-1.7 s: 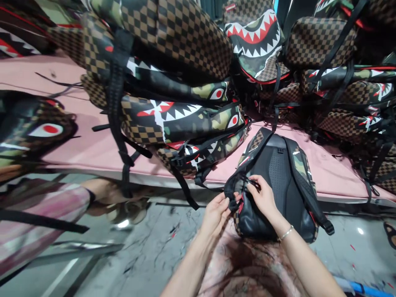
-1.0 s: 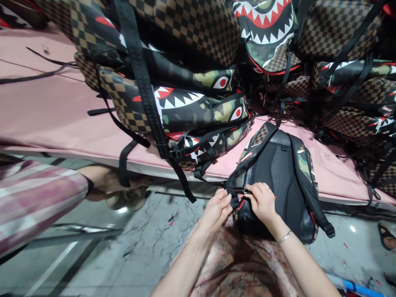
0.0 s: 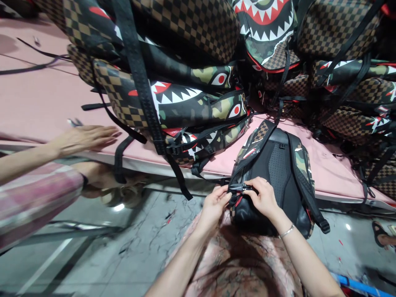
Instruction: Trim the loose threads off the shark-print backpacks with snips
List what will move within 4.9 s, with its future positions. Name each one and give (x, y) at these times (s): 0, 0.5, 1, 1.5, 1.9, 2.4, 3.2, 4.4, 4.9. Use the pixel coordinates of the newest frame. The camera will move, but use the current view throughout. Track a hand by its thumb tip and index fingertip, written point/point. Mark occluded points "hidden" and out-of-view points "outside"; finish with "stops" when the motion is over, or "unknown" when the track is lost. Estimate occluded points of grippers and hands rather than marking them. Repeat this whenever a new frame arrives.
black thread snips with red tie: (241, 187) (244, 188) (242, 186) (286, 192) (261, 184) (263, 193) (272, 194) hidden (270, 176)
left hand: (234, 194)/(236, 187) (233, 196)/(235, 190) (235, 196)/(234, 188) (234, 187)/(234, 183) (241, 192)/(242, 188) (242, 187)/(242, 187) (246, 196)/(245, 192) (261, 166)/(259, 170) (263, 165)/(263, 170)
right hand: (245, 190)/(244, 187) (246, 188)/(245, 187) (236, 186)/(238, 188) (273, 186)/(272, 195) (250, 181)/(252, 186) (259, 196)/(261, 191) (270, 192)/(267, 189) unknown

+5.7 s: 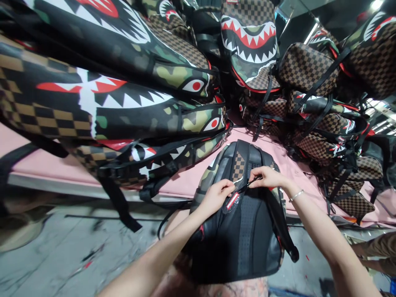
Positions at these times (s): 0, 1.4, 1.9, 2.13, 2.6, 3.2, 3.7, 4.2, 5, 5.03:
black thread snips with red tie: (252, 181) (235, 194) (245, 182) (248, 185) (247, 186) (242, 187) (234, 199) (248, 193) (249, 196) (248, 197)
left hand: (235, 187)/(233, 192) (228, 187)/(228, 191) (218, 195)/(218, 199) (226, 198)/(226, 196) (231, 197)/(227, 208) (231, 198)/(223, 207) (231, 197)/(221, 207) (225, 196)/(227, 195) (229, 217)/(229, 223) (225, 214)/(225, 221)
right hand: (249, 187)/(250, 185) (236, 201)/(237, 198) (247, 185)/(246, 180) (252, 186)/(250, 182) (249, 186)/(248, 182) (244, 189)/(243, 186) (237, 201)/(235, 197) (249, 196)/(249, 192) (243, 196)/(244, 202) (243, 197)/(244, 200)

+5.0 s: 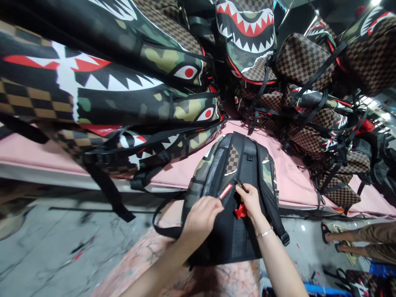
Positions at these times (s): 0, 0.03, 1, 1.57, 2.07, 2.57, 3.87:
black and camo shark-print backpack: (232, 196) (231, 197) (232, 195) (234, 195) (236, 200) (244, 206) (253, 205)
black thread snips with red tie: (243, 187) (242, 188) (228, 203) (227, 213) (236, 206) (236, 220) (233, 247)
left hand: (222, 205)/(222, 212) (218, 203)/(218, 210) (217, 199)/(217, 203) (116, 235)/(117, 232) outside/(125, 282) outside/(130, 257) (181, 284)/(190, 248)
right hand: (236, 186)/(238, 192) (236, 188)/(237, 191) (229, 207)/(231, 207) (220, 220)/(227, 220) (234, 210)/(239, 216) (236, 224)/(235, 220) (229, 256)/(226, 247)

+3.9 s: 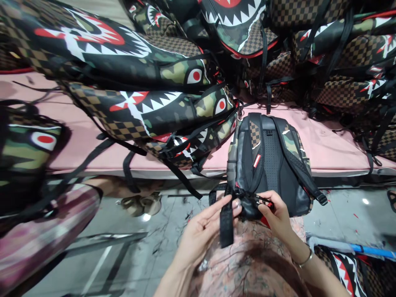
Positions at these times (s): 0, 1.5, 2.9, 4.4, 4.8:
black and camo shark-print backpack: (269, 165) (266, 167) (262, 168) (264, 170) (265, 169)
black thread snips with red tie: (262, 200) (250, 164) (323, 186) (308, 195) (309, 192)
left hand: (225, 217)/(229, 200) (238, 160)/(239, 161) unknown
right hand: (259, 205)/(257, 200) (253, 162)/(253, 162) (315, 189)/(315, 182) (316, 199)/(309, 192) (310, 195)/(304, 189)

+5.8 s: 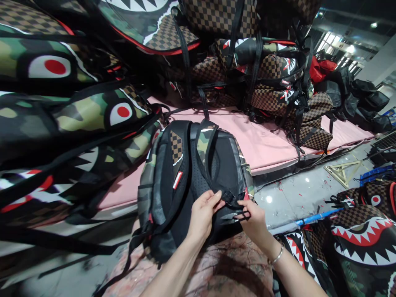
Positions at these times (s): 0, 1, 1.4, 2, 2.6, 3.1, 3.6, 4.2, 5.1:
black thread snips with red tie: (243, 215) (243, 193) (237, 194) (249, 190) (246, 200) (243, 204) (245, 207) (245, 202) (244, 202)
left hand: (224, 192)/(218, 199) (224, 195)/(219, 201) (224, 195)/(216, 201) (227, 192)/(226, 197) (217, 193)/(210, 201) (225, 196)/(222, 199) (237, 198)/(234, 205) (234, 200)/(234, 205) (240, 206)/(239, 203)
right hand: (239, 211)/(238, 206) (244, 195)/(242, 192) (241, 196)/(239, 194) (247, 197)/(246, 197) (242, 207)/(239, 194) (240, 201)/(238, 200) (241, 203)/(241, 201) (241, 204)/(243, 198) (248, 203)/(247, 201)

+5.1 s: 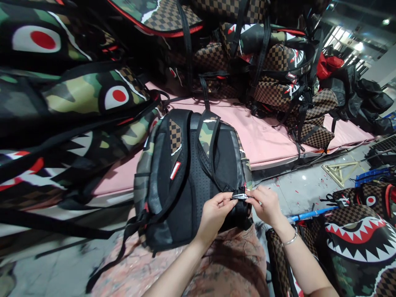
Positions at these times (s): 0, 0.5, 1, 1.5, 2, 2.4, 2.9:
black and camo shark-print backpack: (192, 177) (193, 177) (170, 197) (185, 184) (192, 180) (192, 177) (197, 179)
black thread snips with red tie: (243, 196) (258, 214) (238, 218) (230, 225) (203, 219) (207, 216) (226, 195)
left hand: (239, 201)/(237, 198) (235, 206)/(233, 192) (138, 260)/(178, 239) (167, 228)/(176, 223) (187, 229)/(190, 234) (185, 228)/(188, 227) (201, 233)/(201, 224)
right hand: (247, 198)/(245, 196) (244, 214)/(244, 222) (224, 222)/(233, 230) (224, 238)/(219, 220) (206, 222)/(199, 220) (211, 219)/(204, 217) (205, 201)/(215, 205)

